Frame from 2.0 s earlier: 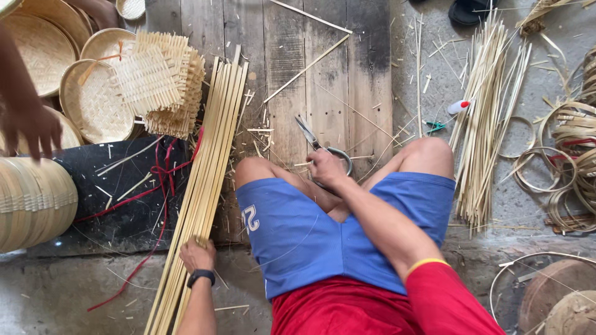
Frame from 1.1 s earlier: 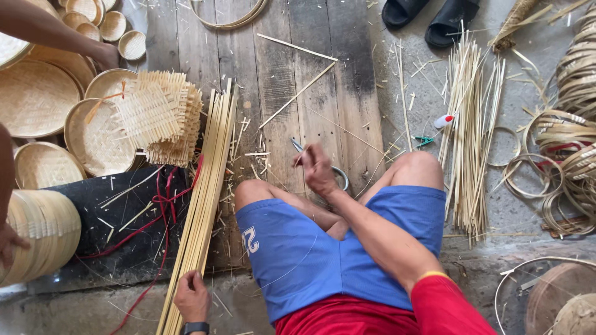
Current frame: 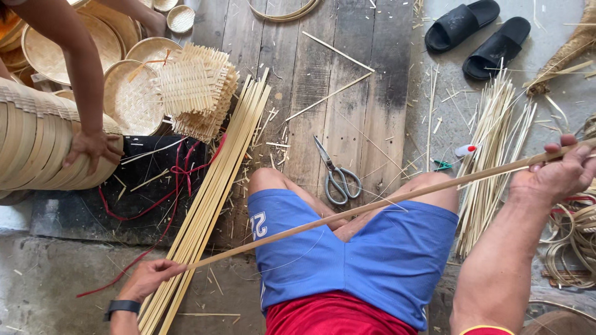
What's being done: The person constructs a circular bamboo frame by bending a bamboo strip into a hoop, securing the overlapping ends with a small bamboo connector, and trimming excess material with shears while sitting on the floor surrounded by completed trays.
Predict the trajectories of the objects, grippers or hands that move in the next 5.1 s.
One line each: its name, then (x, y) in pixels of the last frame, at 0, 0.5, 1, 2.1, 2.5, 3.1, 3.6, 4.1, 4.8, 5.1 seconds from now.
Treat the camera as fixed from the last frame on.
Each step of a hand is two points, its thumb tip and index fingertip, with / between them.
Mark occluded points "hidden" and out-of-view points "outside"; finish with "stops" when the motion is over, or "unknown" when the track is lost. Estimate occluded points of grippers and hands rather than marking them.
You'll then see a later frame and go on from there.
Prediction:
wide flat bamboo strip: (382, 203) (296, 226) (259, 233) (258, 227) (265, 228) (254, 239) (284, 221) (254, 233) (254, 235) (261, 233)
thin bamboo tie strip: (506, 152) (447, 161) (368, 174) (351, 182) (347, 179) (290, 191) (444, 172) (341, 181) (334, 182) (337, 187)
left hand: (181, 268)/(179, 269) (75, 206)/(83, 195) (265, 189)/(263, 203) (286, 203)/(286, 206) (282, 185)/(285, 187) (257, 142)/(279, 147) (117, 152)/(121, 143) (196, 208)/(214, 210) (272, 210)/(270, 223) (275, 213)/(273, 223)
right hand: (587, 148)/(586, 141) (443, 115)/(475, 86) (309, 210)/(279, 206) (308, 209)/(291, 203) (309, 195)/(291, 187) (264, 205)/(273, 181) (414, 153)/(441, 125) (308, 205)/(295, 194) (305, 212)/(272, 212) (312, 214)/(286, 207)

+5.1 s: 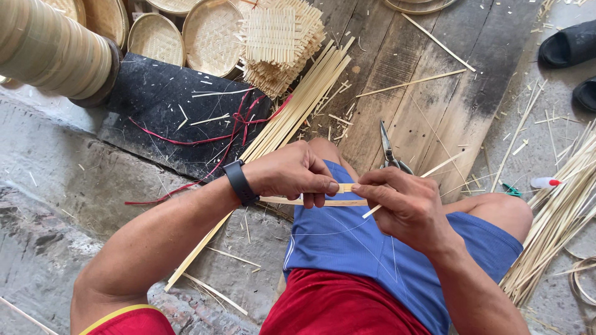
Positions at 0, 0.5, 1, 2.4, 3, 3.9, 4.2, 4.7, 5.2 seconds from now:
wide flat bamboo strip: (317, 203) (331, 202) (402, 124) (398, 140) (397, 145) (410, 154) (408, 149) (453, 233) (393, 156)
thin bamboo tie strip: (416, 181) (419, 183) hidden (465, 237) (415, 203) (363, 153) hidden hidden hidden
left hand: (336, 187)/(329, 197) (342, 191)/(329, 203) (353, 159)/(359, 167) (347, 136)/(360, 144) (370, 176)/(377, 180) (384, 184)/(389, 188) (381, 176)/(375, 189) (410, 240)/(407, 251) (393, 193)/(404, 198)
right hand: (375, 201)/(355, 186) (370, 198)/(347, 188) (416, 177)/(419, 166) (489, 184)/(464, 185) (387, 186)/(388, 184) (418, 182)/(429, 171) (400, 175)/(394, 176) (407, 153)/(402, 159) (404, 203)/(409, 190)

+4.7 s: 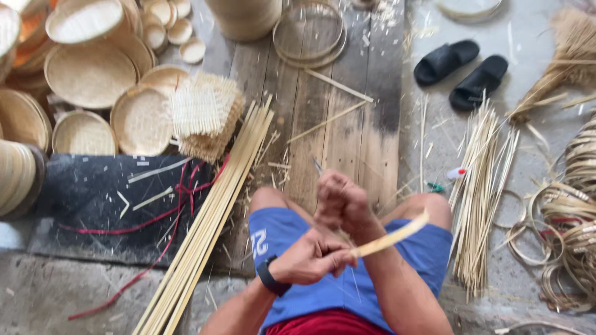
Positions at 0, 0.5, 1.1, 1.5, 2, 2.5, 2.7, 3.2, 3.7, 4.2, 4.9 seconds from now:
wide flat bamboo strip: (382, 240) (321, 189) (402, 254) (313, 188) (365, 198) (307, 184) (326, 176) (331, 190) (380, 240) (288, 208) (290, 212)
left hand: (352, 255)/(353, 267) (331, 221)/(341, 223) (361, 265)/(360, 273) (328, 219)/(334, 216) (333, 236)/(340, 242) (325, 220)/(330, 211) (320, 212)/(324, 199) (299, 221)/(293, 209) (313, 234)/(310, 218) (306, 212)/(310, 213) (315, 215)/(319, 217)
right hand: (332, 185)/(330, 191) (337, 224)/(338, 213) (354, 213)/(348, 219) (342, 224)/(339, 215) (352, 207)/(343, 207) (334, 225)/(335, 221) (327, 227)/(328, 224) (294, 213)/(285, 210) (299, 212)/(316, 209) (333, 215)/(324, 215) (325, 217)/(331, 217)

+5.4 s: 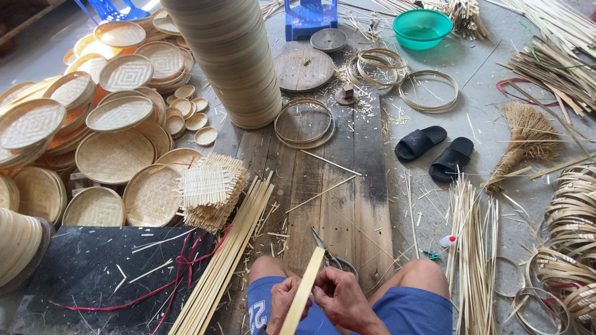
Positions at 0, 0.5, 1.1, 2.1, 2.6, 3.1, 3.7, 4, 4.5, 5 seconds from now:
metal shears: (329, 256) (329, 256) (329, 256) (329, 256) (329, 256) (327, 259) (330, 259) (326, 266) (333, 301) (341, 305)
wide flat bamboo strip: (304, 288) (330, 293) (359, 291) (371, 298) (364, 289) (271, 242) (272, 248) (266, 242) (294, 245) (302, 250)
thin bamboo tie strip: hidden hidden hidden hidden (326, 285) (274, 258) (274, 271) (268, 247) (305, 257) (314, 257)
left hand: (300, 278)/(303, 292) (315, 279)/(307, 293) (325, 267)/(323, 262) (323, 289)/(324, 281) (320, 285)/(320, 274) (252, 258)/(260, 257) (255, 276)/(255, 271) (251, 264)/(252, 255) (290, 267)/(293, 261) (296, 268)/(298, 261)
right hand: (313, 289)/(317, 288) (317, 302)/(318, 295) (353, 272)/(343, 284) (330, 286)/(328, 299) (335, 297)/(339, 313) (339, 293)/(344, 273) (337, 288)/(345, 274) (334, 297)/(332, 279) (335, 323)/(347, 293) (344, 317)/(356, 310)

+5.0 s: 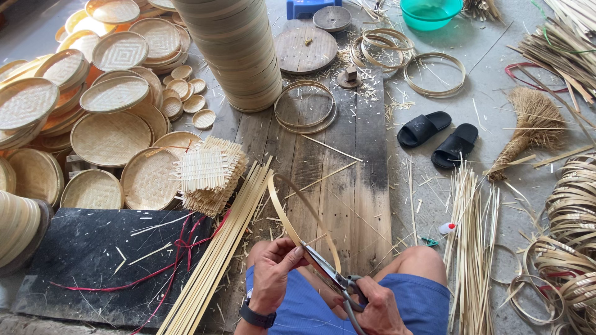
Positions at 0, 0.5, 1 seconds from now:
metal shears: (342, 283) (341, 281) (349, 227)
wide flat bamboo strip: (304, 233) (304, 234) (288, 220)
left hand: (297, 250)/(299, 242) (293, 246)/(294, 240) (256, 230)/(263, 221)
right hand: (343, 297)/(355, 290) (339, 295)/(352, 292) (336, 247)/(350, 245)

